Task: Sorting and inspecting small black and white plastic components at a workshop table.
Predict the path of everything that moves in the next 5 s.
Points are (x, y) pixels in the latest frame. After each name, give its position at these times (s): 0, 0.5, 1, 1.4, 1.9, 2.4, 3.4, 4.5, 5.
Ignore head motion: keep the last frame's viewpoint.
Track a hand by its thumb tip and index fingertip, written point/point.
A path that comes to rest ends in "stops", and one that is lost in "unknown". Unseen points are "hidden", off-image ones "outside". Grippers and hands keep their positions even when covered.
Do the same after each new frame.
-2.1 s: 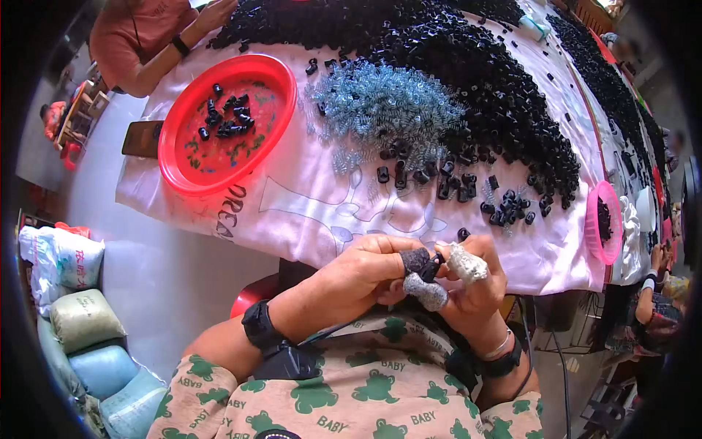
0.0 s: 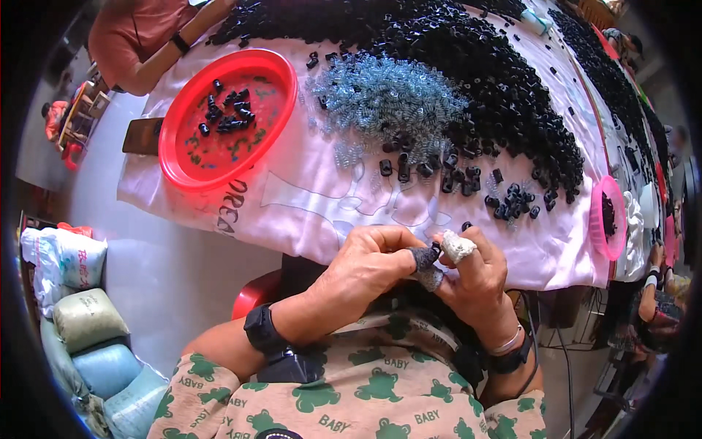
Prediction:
left hand: (424, 255)/(429, 256) (426, 257)/(430, 260) (419, 257)/(426, 254) (417, 263)/(427, 258) (420, 260)/(429, 260) (423, 254)/(425, 258) (414, 261)/(426, 255) (420, 267)/(448, 245) (426, 261)/(439, 253)

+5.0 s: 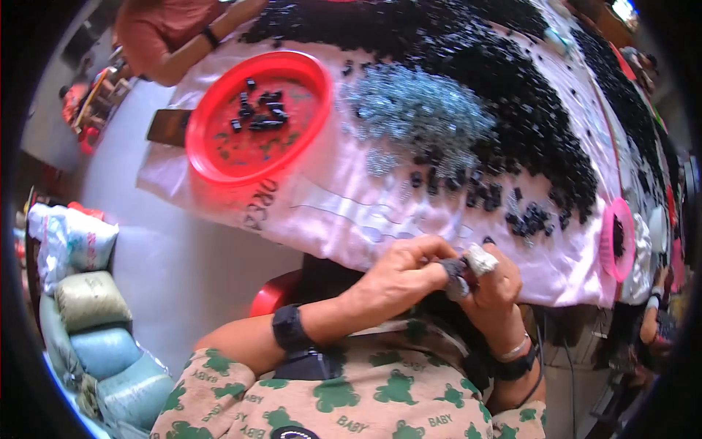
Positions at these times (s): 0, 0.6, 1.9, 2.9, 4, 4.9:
black plastic cord lock: (463, 264) hidden (235, 172) stops
black plastic cord lock housing: (488, 241) hidden (480, 253) (465, 256) (455, 252) (438, 227)
left hand: (448, 272)/(460, 266) (277, 128)/(300, 130) (457, 250)/(458, 246) (450, 254)/(449, 243) (463, 267)/(453, 248) (431, 238)/(435, 225)
right hand: (448, 277)/(463, 255) (484, 251)/(496, 231) (478, 268)/(487, 248) (468, 281)/(473, 250) (460, 286)/(464, 254) (521, 244)/(530, 227)

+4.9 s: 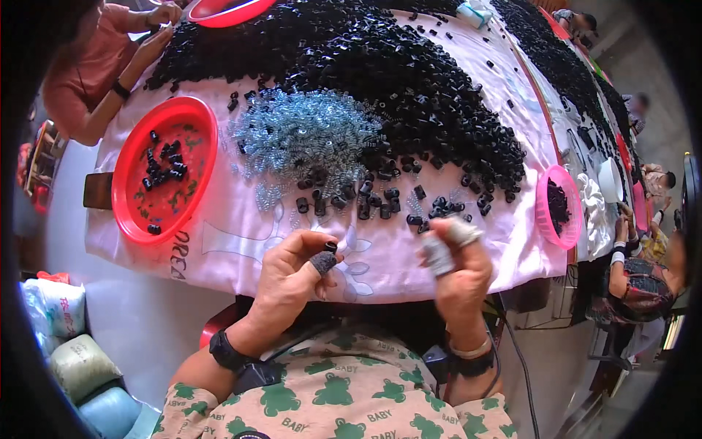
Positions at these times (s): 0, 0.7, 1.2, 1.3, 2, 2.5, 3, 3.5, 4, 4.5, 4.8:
right hand: (427, 245)/(434, 225) (481, 199)/(480, 178) (461, 256)/(450, 240) (454, 252)/(439, 233) (399, 259)/(376, 232) (467, 235)/(455, 205) (448, 239)/(435, 215) (449, 249)/(433, 220) (457, 242)/(443, 214) (443, 246)/(427, 217) (457, 237)/(447, 213)

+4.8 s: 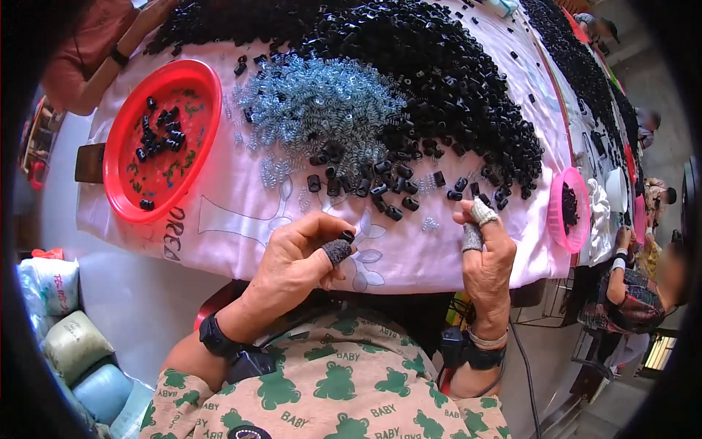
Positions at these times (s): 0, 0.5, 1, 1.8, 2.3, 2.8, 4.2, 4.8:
black plastic cord lock housing: (347, 236) (347, 238) (347, 237) (351, 240) (363, 253) (371, 264) (366, 261) (355, 252)
left hand: (345, 244)/(350, 233) (347, 246)/(352, 235) (345, 245)/(350, 234) (346, 247)/(354, 235) (359, 263)/(368, 250) (360, 279)/(377, 261) (358, 262)/(368, 253) (353, 256)/(358, 248)
right hand: (472, 231)/(465, 205) (482, 219)/(476, 188) (479, 228)/(465, 193) (441, 225)/(442, 209) (433, 246)/(435, 227) (395, 252)/(395, 228) (396, 278)/(387, 239) (469, 209)/(466, 185)

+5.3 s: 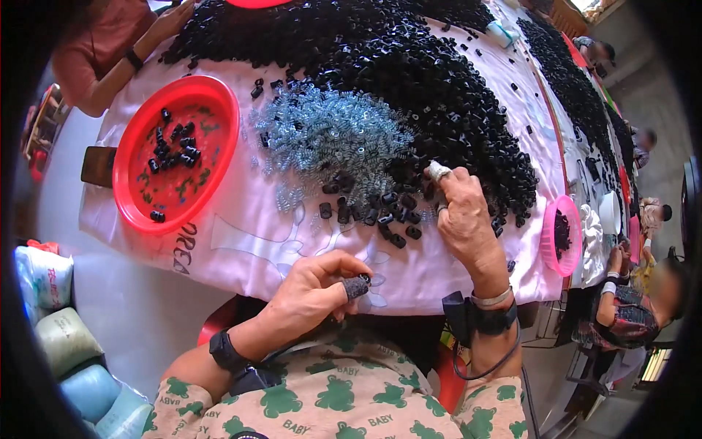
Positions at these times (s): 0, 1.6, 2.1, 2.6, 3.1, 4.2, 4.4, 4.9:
right hand: (452, 205)/(432, 180) (451, 228)/(431, 209) (465, 226)/(452, 202) (456, 220)/(450, 202) (444, 246)/(450, 232) (413, 271)/(417, 251) (409, 273)/(415, 252) (410, 271)/(410, 250)

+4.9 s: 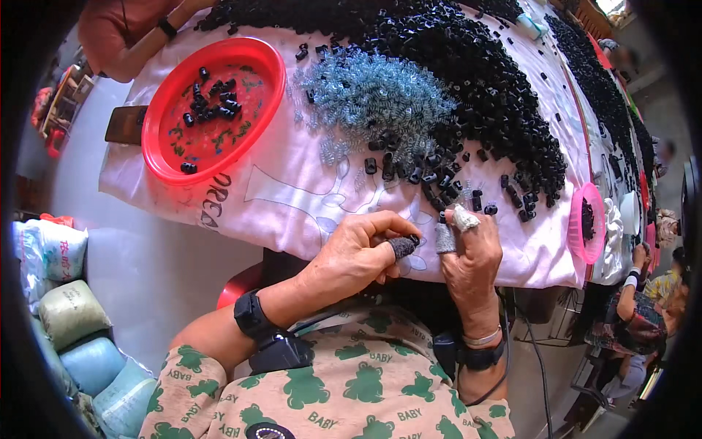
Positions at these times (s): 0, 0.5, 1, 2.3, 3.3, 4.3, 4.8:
small black plastic plunger: (442, 217) (440, 221) (437, 222) (445, 235) (425, 240) (423, 237) (418, 236)
right hand: (449, 238)/(451, 215) (457, 244)/(451, 219) (438, 232)/(442, 214) (445, 243)/(446, 222) (430, 245)/(433, 229) (432, 251)/(430, 230) (413, 261)/(422, 226)

